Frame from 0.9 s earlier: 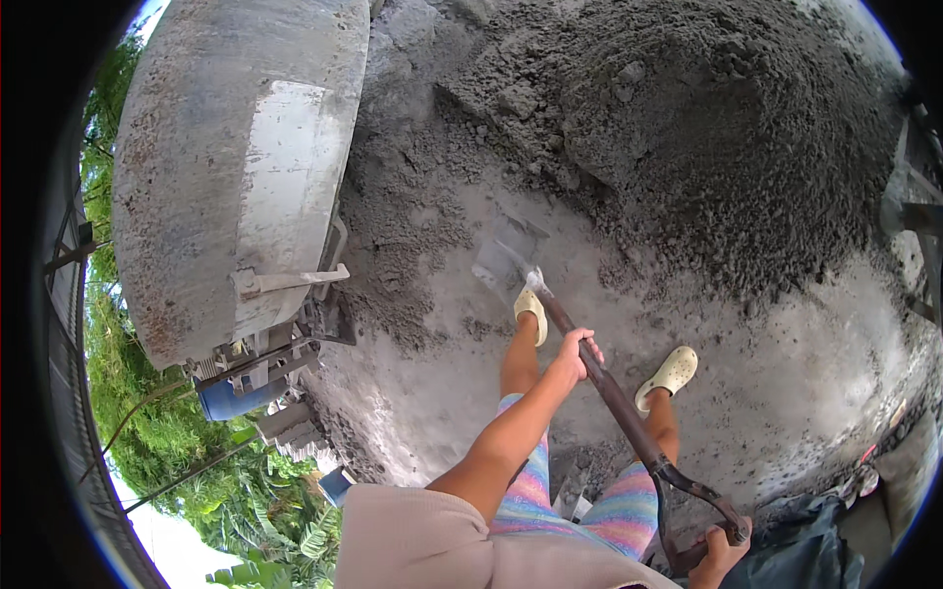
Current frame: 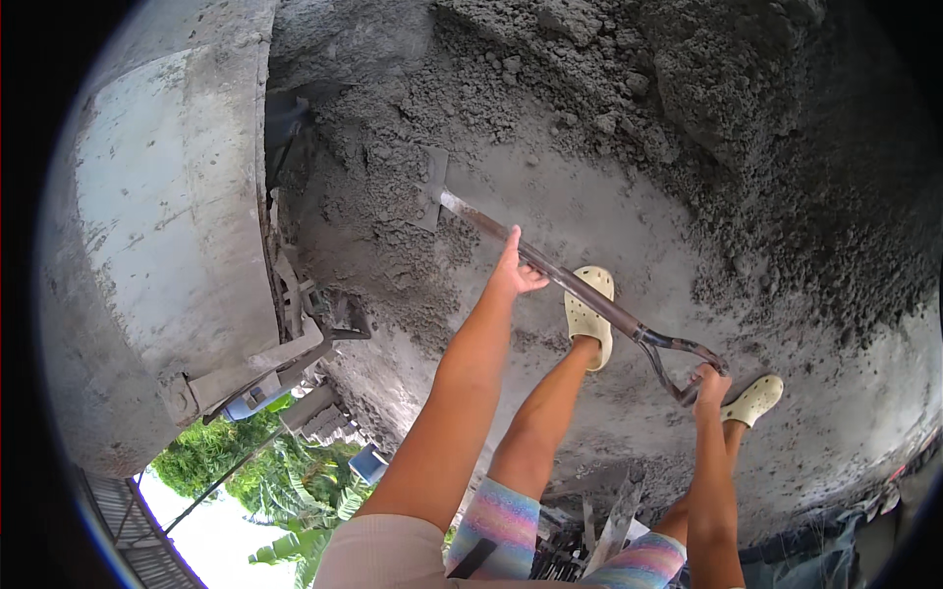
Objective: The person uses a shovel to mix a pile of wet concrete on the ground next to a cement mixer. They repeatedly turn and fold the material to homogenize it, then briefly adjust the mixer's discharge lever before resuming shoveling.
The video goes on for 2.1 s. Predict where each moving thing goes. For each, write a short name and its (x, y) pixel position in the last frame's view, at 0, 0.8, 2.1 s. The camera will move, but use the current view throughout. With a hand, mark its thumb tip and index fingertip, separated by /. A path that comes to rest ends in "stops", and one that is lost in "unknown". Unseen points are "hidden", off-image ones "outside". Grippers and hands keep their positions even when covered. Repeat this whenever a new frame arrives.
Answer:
metal shovel with D-handle: (553, 272) (744, 390) (490, 291)
left hand: (518, 228)/(531, 255) (780, 466)/(772, 466) (468, 220)/(467, 231)
right hand: (704, 365)/(704, 361) (753, 579)/(748, 583) (620, 443)/(634, 436)

